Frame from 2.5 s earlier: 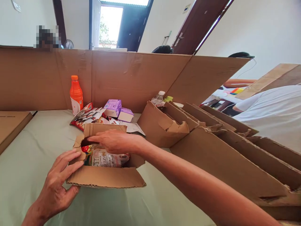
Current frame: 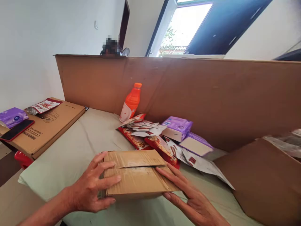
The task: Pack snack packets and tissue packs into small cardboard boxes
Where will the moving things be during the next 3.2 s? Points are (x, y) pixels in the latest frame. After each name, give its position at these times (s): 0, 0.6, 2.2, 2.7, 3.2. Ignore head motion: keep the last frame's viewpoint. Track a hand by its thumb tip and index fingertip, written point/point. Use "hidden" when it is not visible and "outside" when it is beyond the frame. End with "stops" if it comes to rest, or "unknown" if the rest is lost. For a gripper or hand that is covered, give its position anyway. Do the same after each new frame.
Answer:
small taped cardboard box: (136, 175) (72, 114) hidden hidden hidden
left hand: (110, 195)/(119, 177) (66, 115)/(65, 109) unknown
right hand: (163, 190)/(154, 169) (90, 141)/(88, 133) unknown

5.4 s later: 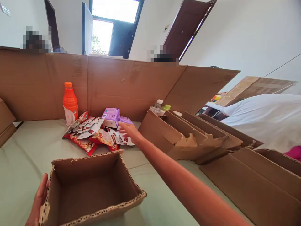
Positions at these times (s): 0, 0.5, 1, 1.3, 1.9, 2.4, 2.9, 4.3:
purple tissue pack: (111, 117) (119, 117) (118, 202) (82, 206) (73, 205) (79, 201) stops
purple tissue pack: (125, 122) (125, 122) (125, 122) (125, 122) (125, 122) (125, 123) (130, 121) (106, 200)
right hand: (118, 124)/(119, 127) (123, 114)/(120, 119) outside/(110, 176) (99, 204)/(88, 191) (93, 200)/(85, 193) (125, 122)/(131, 119) (133, 119)/(136, 119) (139, 210)/(112, 210)

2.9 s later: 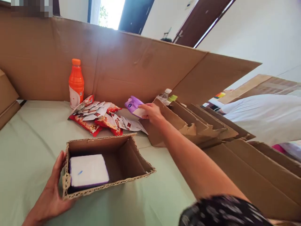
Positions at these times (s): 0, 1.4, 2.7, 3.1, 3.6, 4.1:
long cardboard box: (104, 166) (107, 171) (114, 172) (114, 179) (116, 185) (112, 182)
purple tissue pack: (135, 107) (119, 166) (127, 175) (127, 175) hidden hidden
left hand: (75, 191)/(61, 156) (78, 195)/(64, 151) (80, 197)/(68, 154) (76, 204)/(64, 175) (78, 184)/(74, 164) (83, 213)/(92, 175)
right hand: (139, 105)/(142, 105) (150, 175)/(125, 175) (168, 180)/(160, 169) (147, 190)/(150, 170) (138, 167)/(124, 157) (144, 187)/(136, 167)

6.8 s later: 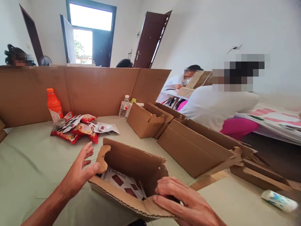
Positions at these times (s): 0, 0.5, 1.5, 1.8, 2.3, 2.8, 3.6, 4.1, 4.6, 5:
small cardboard box with wide taped flap: (132, 179) (97, 177) (57, 178) (54, 184) (44, 182) (56, 176) (71, 180) (70, 171) (69, 188) (70, 193)
red snack bag: (86, 131) (86, 131) (86, 131) (86, 131) (86, 131) (86, 131) (86, 131) (85, 128) (109, 122) (78, 175)
white and brown pouch printed 'Meal': (123, 183) (123, 183) (73, 187) (83, 190) (69, 181) (82, 188) (66, 189) stops
left hand: (97, 164)/(90, 144) (71, 168)/(75, 160) (48, 189)/(49, 161) (48, 191)/(51, 161) (50, 195)/(53, 162) (53, 192)/(55, 161) (54, 190)/(50, 167) (55, 187)/(50, 166) (58, 189)/(53, 163) (57, 189)/(52, 163)
right hand: (168, 195)/(155, 203) (133, 192)/(123, 199) (76, 190)/(60, 199) (74, 182)/(72, 188) (78, 186)/(79, 193) (81, 183)/(81, 195) (83, 147)/(79, 149) (89, 130)/(88, 131) (110, 138)/(109, 143) (102, 164)/(103, 174)

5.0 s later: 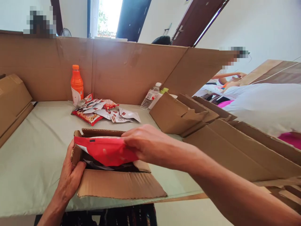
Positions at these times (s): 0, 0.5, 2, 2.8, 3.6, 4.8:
small cardboard box with wide taped flap: (113, 164) (116, 163) (120, 165) (120, 163) (108, 156) (125, 153)
red snack bag: (107, 151) (101, 157) (115, 154) stops
white and brown pouch printed 'Super': (129, 115) (129, 115) hidden (113, 146) (111, 141) (119, 139)
left hand: (84, 158)/(78, 136) (86, 157)/(81, 136) (91, 155)/(83, 137) (93, 156)/(86, 138) (88, 146)/(80, 135) (91, 153)/(94, 146)
right hand: (132, 146)/(132, 155) (110, 151)/(109, 155) unknown

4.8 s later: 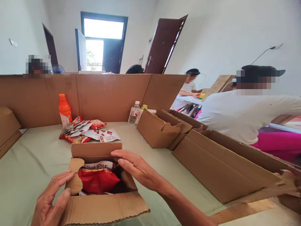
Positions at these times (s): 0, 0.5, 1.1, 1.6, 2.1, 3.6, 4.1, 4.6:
small cardboard box with wide taped flap: (103, 182) (100, 186) (103, 184) (91, 191) (22, 156) hidden hidden hidden
small cardboard box with torn flaps: (157, 129) (157, 129) (157, 129) (157, 129) (157, 129) (157, 129) (157, 129) (156, 140)
left hand: (66, 187)/(73, 177) (70, 208)/(73, 186) (76, 185)/(84, 171) outside/(72, 193) (16, 163)/(10, 156) unknown
right hand: (120, 163)/(112, 158) (119, 169)/(114, 169) (130, 198)/(118, 175) unknown

